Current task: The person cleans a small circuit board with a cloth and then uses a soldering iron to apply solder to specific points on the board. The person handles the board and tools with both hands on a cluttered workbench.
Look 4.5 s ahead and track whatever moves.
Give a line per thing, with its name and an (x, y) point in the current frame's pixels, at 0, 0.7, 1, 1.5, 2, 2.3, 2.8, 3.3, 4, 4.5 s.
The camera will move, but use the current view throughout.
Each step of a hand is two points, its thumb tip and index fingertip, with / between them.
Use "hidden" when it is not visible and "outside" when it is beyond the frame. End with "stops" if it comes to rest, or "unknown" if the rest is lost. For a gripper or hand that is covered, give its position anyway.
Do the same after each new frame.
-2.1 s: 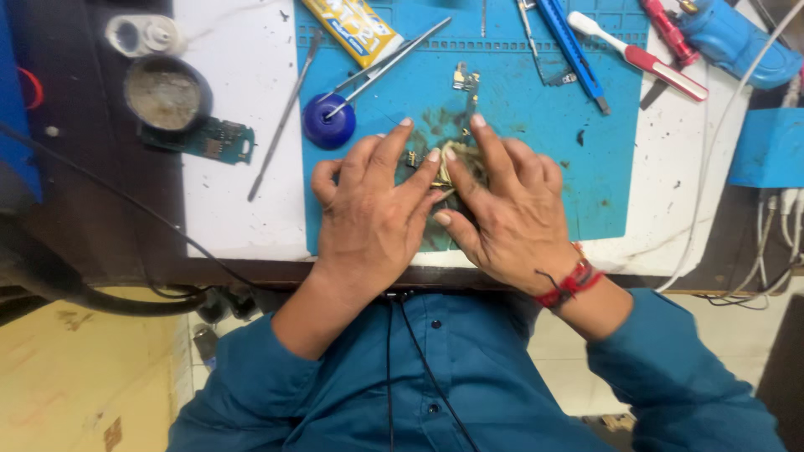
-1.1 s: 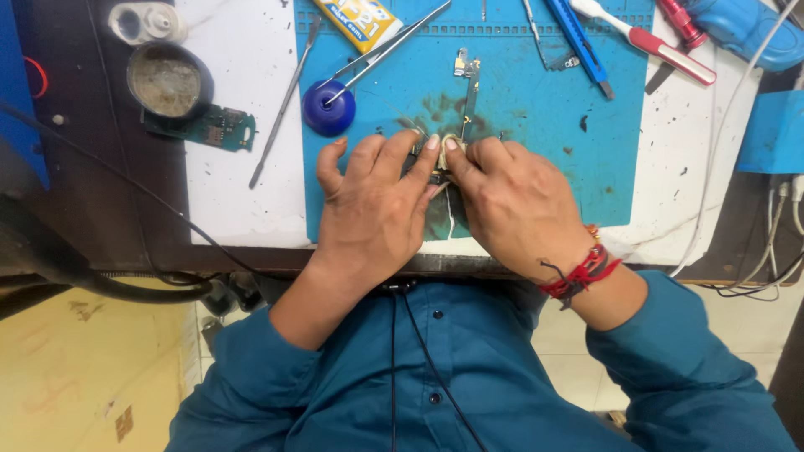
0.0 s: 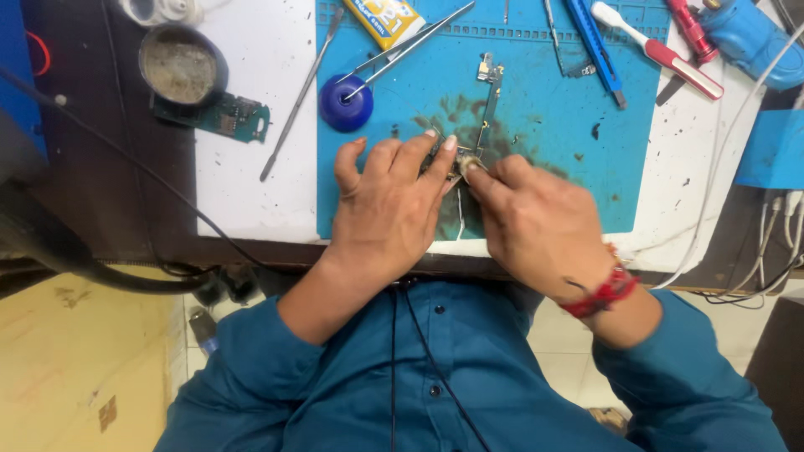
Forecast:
left hand: (443, 183)/(452, 142) (442, 189)/(449, 146) (439, 186)/(447, 145) (434, 184)/(444, 144) (433, 192)/(446, 146) (440, 192)/(448, 148) (431, 191)/(443, 144) (429, 191)/(439, 148) (427, 198)/(437, 155) (433, 197)/(440, 152)
right hand: (485, 203)/(466, 168) (472, 190)/(453, 156) (489, 204)/(467, 171) (480, 207)/(460, 184) (478, 197)/(460, 163) (476, 185)/(459, 148) (476, 195)/(455, 161) (481, 209)/(461, 184) (477, 204)/(459, 170) (471, 198)/(452, 150)

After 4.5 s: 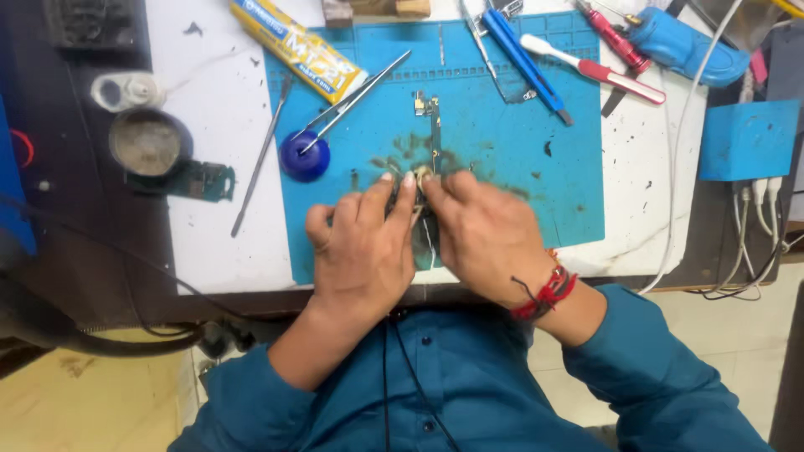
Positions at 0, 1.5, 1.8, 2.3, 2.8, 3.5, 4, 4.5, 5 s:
stained pale yellow cloth: (423, 178) (446, 299) (426, 292) (382, 259) (361, 282) (352, 259) (383, 261) (402, 276) (432, 268)
thin metal spatula: (261, 157) (261, 157) (261, 157) (261, 157) (267, 140) (355, 65) (494, 248) (466, 340) (461, 330)
left hand: (409, 218)/(410, 176) (426, 282)/(427, 274) (405, 264)/(405, 255) (365, 259)/(374, 245) (346, 262)/(357, 239) (334, 246)/(345, 224) (361, 264)/(371, 239) (377, 262)/(398, 231) (422, 286)/(446, 257)
right hand: (442, 216)/(419, 174) (454, 289)/(445, 284) (450, 286)/(450, 274) (428, 256)/(431, 249) (276, 136)/(290, 130) (370, 73)/(374, 69) (427, 259)/(433, 243) (423, 296)/(421, 302) (428, 292)/(435, 282)

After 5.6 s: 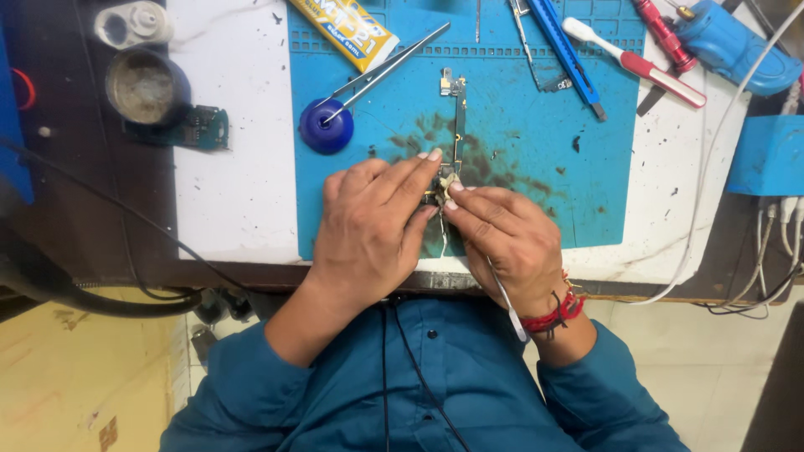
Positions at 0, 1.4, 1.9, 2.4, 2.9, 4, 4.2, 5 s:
stained pale yellow cloth: (447, 187) (456, 194) (466, 173) (460, 171) (457, 169) (451, 176) (453, 175) (452, 168)
thin metal spatula: (491, 270) (519, 239) (548, 212) (538, 214) (530, 214) (523, 222) (533, 219) (510, 227)
left hand: (432, 209)/(438, 149) (429, 204)/(438, 182) (440, 209)/(438, 182) (439, 206)/(438, 182) (439, 206)/(437, 182) (438, 205)/(442, 182) (441, 206)/(439, 182) (435, 199)/(435, 176)
right hand: (466, 221)/(448, 198) (478, 204)/(477, 180) (475, 186)/(481, 168) (469, 182)/(473, 172) (468, 180)/(472, 172) (466, 180)/(471, 175) (466, 179)/(470, 170) (462, 186)/(468, 176)

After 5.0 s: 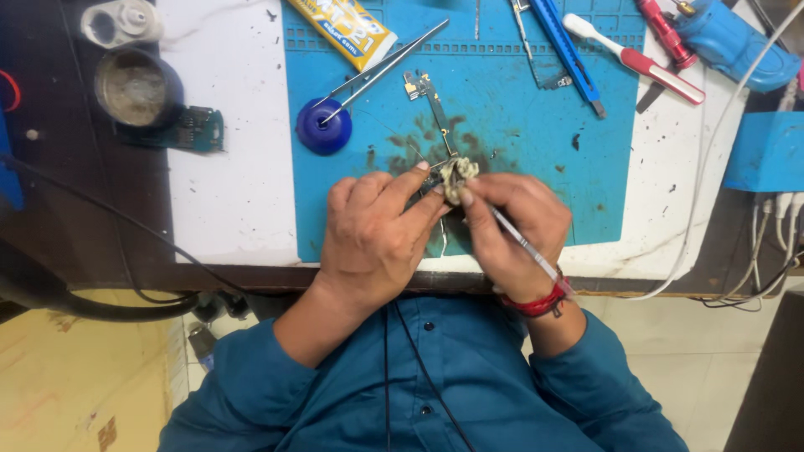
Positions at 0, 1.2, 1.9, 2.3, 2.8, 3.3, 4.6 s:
stained pale yellow cloth: (459, 178) (449, 183) (463, 189) (456, 186) (584, 146) (603, 136) (603, 136)
thin metal spatula: (516, 236) (504, 258) (517, 256) (509, 254) (635, 208) (634, 225) (558, 179)
left hand: (441, 209)/(441, 186) (441, 216)/(439, 196) (441, 219)/(441, 194) (441, 220)/(441, 196) (431, 215)/(432, 189) (432, 222)/(423, 186) (430, 213)/(422, 188)
right hand: (468, 196)/(474, 186) (461, 209)/(463, 197) (462, 212)/(467, 203) (458, 204)/(464, 194) (592, 163)/(610, 148) (622, 177)/(640, 154) (480, 173)/(486, 164)

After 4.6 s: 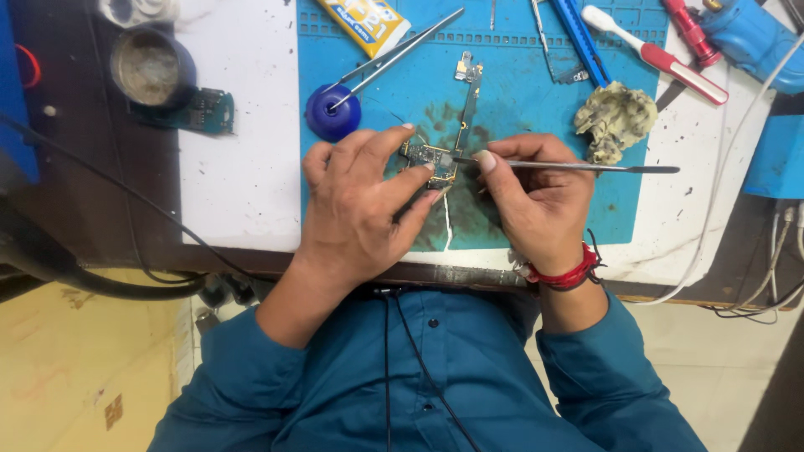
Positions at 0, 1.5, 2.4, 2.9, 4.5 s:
small L-shaped circuit board: (435, 162) (433, 161) (432, 159) (430, 159) (440, 185)
thin metal spatula: (565, 166) (552, 165) (565, 159) (559, 156) (578, 33)
left hand: (434, 197)/(427, 172) (432, 193)/(428, 170) (432, 192)/(426, 170) (430, 192)/(426, 169) outside
right hand: (486, 159)/(492, 150) (473, 162)/(478, 155) (483, 154)/(488, 154) (486, 158)/(492, 158) (512, 171)/(515, 161)

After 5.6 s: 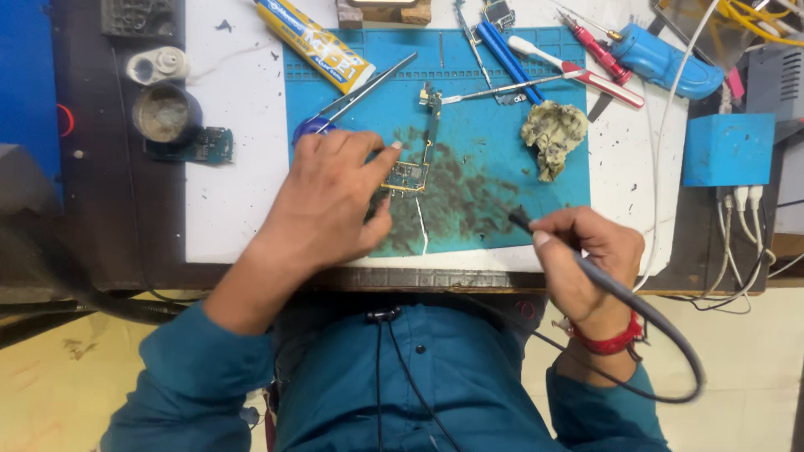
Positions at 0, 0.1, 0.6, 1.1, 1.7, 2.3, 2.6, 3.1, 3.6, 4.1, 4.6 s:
small L-shaped circuit board: (404, 176) (401, 177) (387, 164) (395, 122) (385, 120) stops
grey corded soldering iron: (593, 272) (571, 248) (541, 196) (556, 121) (498, 162) (491, 166) (494, 163) (499, 164) (491, 167) (493, 165) (495, 158)
left hand: (384, 205)/(394, 150) (375, 190)/(390, 147) (379, 190)/(380, 146) (383, 140)/(378, 90) (375, 151)/(373, 95) (375, 150)/(368, 104) stops
right hand: (546, 232)/(540, 218) (545, 221)/(544, 196) (515, 176)/(520, 153) (506, 95)/(515, 89) (445, 150)/(457, 138) (442, 156)/(448, 142) (443, 153)/(449, 139) (451, 153)/(462, 138) (442, 158)/(448, 140) (441, 156)/(448, 140) (442, 151)/(449, 135)

